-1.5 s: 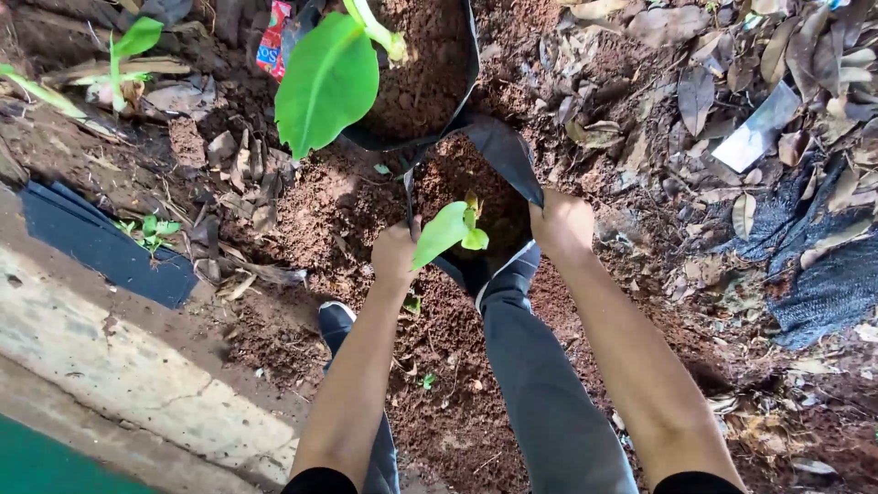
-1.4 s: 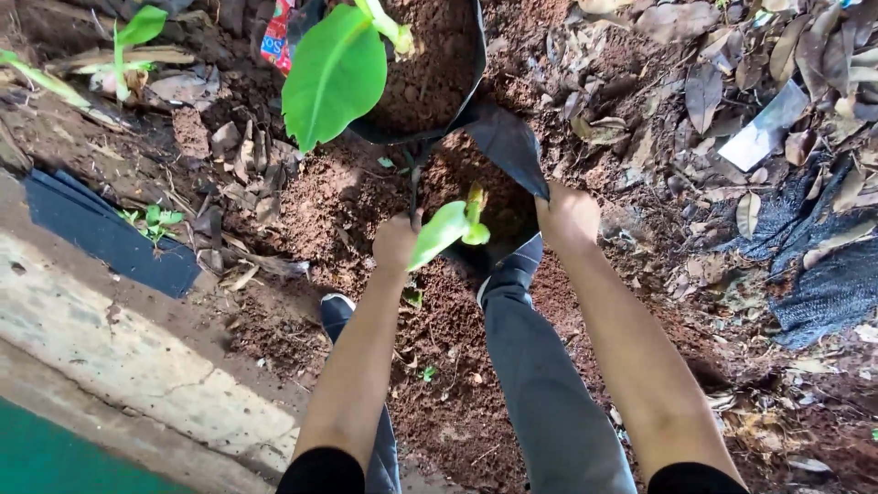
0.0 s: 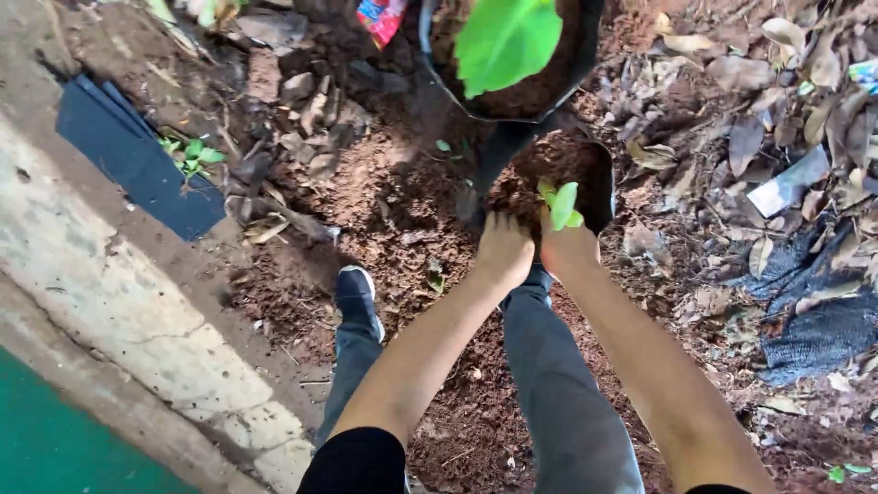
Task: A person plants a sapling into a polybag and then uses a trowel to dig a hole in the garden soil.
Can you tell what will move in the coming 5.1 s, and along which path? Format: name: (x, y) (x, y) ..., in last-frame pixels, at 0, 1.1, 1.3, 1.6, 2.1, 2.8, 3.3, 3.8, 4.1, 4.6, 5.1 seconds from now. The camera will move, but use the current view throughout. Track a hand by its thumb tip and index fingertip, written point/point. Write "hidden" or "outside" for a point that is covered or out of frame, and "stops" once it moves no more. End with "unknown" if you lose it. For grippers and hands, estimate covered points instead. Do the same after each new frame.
left hand: (527, 243)/(523, 235) outside outside outside outside outside outside outside outside outside outside
right hand: (553, 246)/(546, 215) outside outside outside outside outside outside outside outside outside outside

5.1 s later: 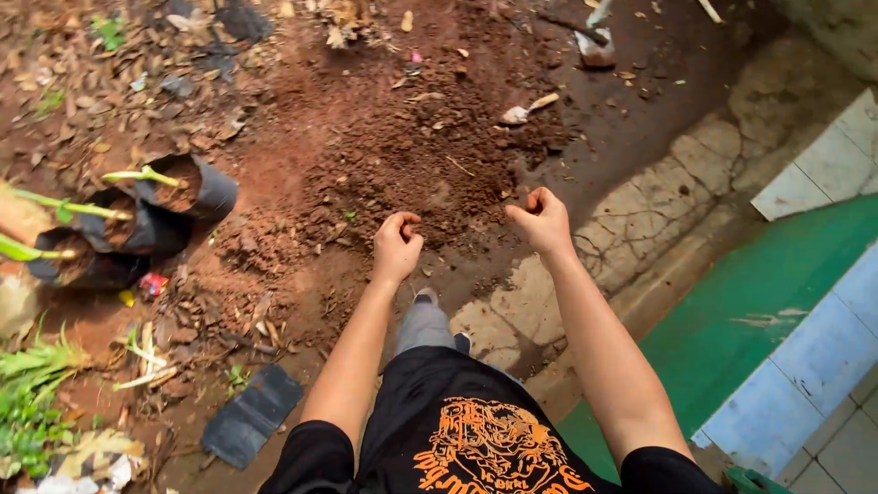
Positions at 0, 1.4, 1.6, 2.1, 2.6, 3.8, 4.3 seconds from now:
left hand: (412, 235)/(418, 224) (514, 25)/(511, 37) (536, 27)/(530, 37) (543, 7)/(528, 28) (453, 124)/(447, 129) (543, 97)/(552, 98) (536, 130)/(537, 132)
right hand: (504, 213)/(527, 213) (572, 4)/(547, 24) (552, 8)/(524, 21) (515, 28)/(491, 45) (499, 110)/(472, 123) (549, 79)/(557, 86) (539, 108)/(533, 95)

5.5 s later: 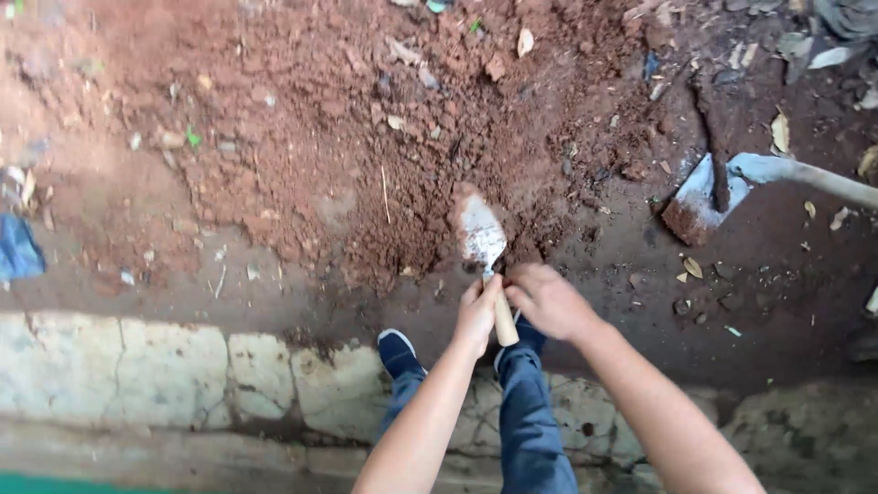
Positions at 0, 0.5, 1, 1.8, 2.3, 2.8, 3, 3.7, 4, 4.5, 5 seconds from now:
trowel with wooden handle: (487, 261) (556, 277) (679, 291) (440, 315) (323, 335) (280, 297) (271, 277) (229, 245) (185, 238) (131, 227) (127, 176)
hoe with long wooden handle: (796, 173) (852, 191) (782, 277) (614, 214) (449, 206) (368, 200) (361, 190) (394, 231) (422, 223) (392, 193) (392, 193)
left hand: (499, 277)/(495, 279) (589, 289)/(585, 296) (732, 331)/(714, 325) (438, 384)/(432, 372) (290, 404)/(295, 390) (229, 334)/(238, 323) (210, 309)/(224, 302) (145, 265)/(164, 263) (73, 261)/(97, 261) (19, 250)/(52, 243) (24, 178)/(59, 179)
right hand: (514, 288)/(517, 273) outside (758, 311)/(756, 323) (580, 371)/(593, 360) (419, 370)/(432, 351) (296, 321)/(313, 314) (281, 310)/(303, 295) (219, 261)/(256, 231) (237, 202)/(247, 213) (73, 268)/(101, 277) outside/(32, 190)

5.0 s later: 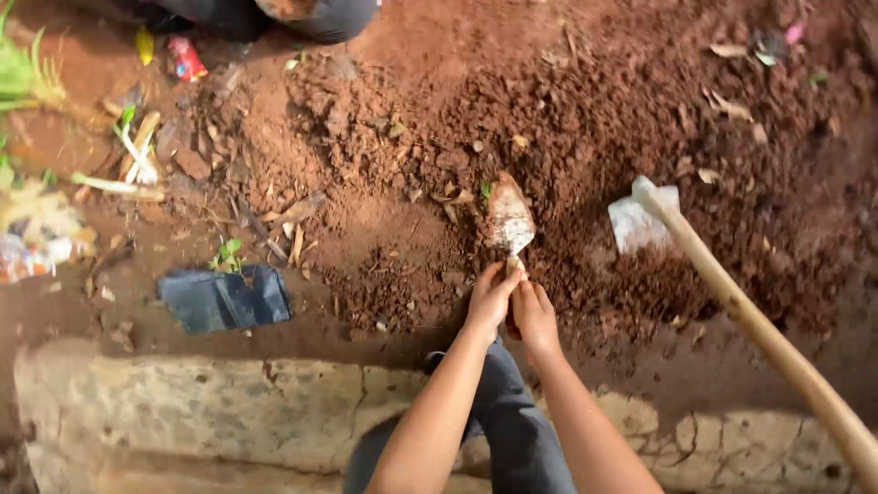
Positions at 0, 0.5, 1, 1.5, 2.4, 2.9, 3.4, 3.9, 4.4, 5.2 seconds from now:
trowel with wooden handle: (512, 240) (514, 159) (476, 23) outside outside outside outside outside outside (470, 7)
left hand: (522, 266)/(510, 258) (492, 194)/(490, 194) (451, 82)/(450, 78) (470, 62)/(470, 5) (469, 69)/(474, 8) (467, 63)/(473, 7) (456, 64)/(462, 8) (447, 68)/(439, 16) stops
right hand: (524, 272)/(528, 277) (518, 202)/(517, 213) (469, 34)/(476, 61) outside outside outside outside outside outside (478, 31)/(496, 33)

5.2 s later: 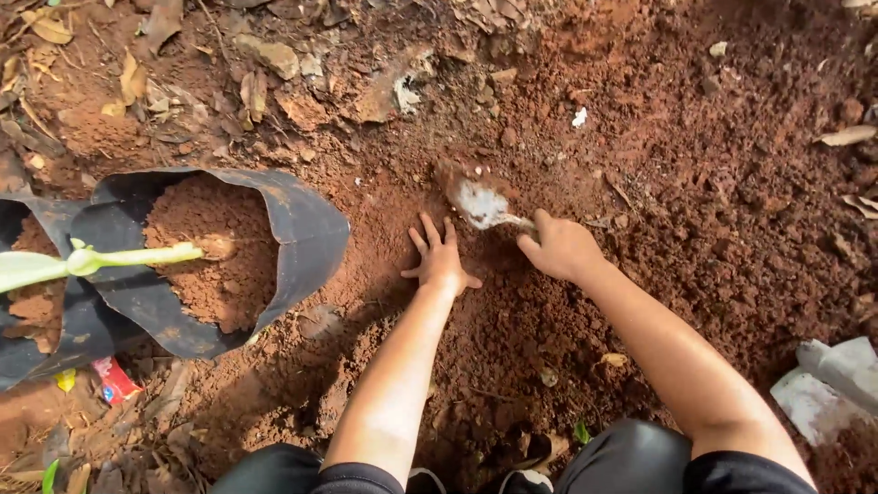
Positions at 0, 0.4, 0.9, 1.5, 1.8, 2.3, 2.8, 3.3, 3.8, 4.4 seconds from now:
trowel with wooden handle: (491, 211) (615, 149) (595, 169) (539, 197) (573, 179) (500, 207) (529, 207) (519, 228) (544, 196) (607, 167)
right hand: (514, 241)/(537, 231) (618, 196)/(649, 199) (605, 218)/(627, 230) (568, 232)/(591, 236) (584, 220)/(605, 229) (551, 234)/(571, 234) (594, 224)/(613, 213) (576, 234)/(595, 220) (609, 218)/(633, 209) (625, 215)/(650, 213)

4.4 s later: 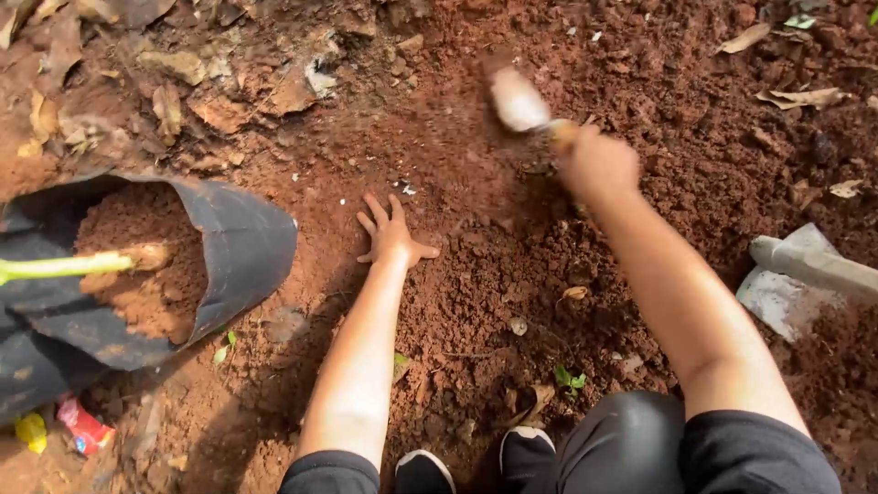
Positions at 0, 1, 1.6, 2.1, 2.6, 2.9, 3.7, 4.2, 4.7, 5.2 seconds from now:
trowel with wooden handle: (528, 113) (302, 145) (287, 139) (347, 150) (335, 142) (382, 149) (415, 113) (424, 165) (364, 277) (338, 178)
left hand: (442, 257)/(392, 201) (315, 343)/(302, 319) (290, 373)/(276, 344) (320, 345)/(308, 316) (331, 332)/(321, 305) (329, 328)/(320, 302) (326, 328)/(316, 302) (323, 325)/(314, 299) (336, 324)/(329, 302) (321, 324)/(316, 306)
right hand: (555, 155)/(578, 148) (357, 198)/(354, 163) (331, 183)/(354, 152) (395, 183)/(395, 159) (386, 191)/(396, 177) (402, 181)/(426, 177) (426, 189)/(442, 188) (438, 212)/(452, 212) (387, 268)/(415, 268) (377, 223)/(390, 198)

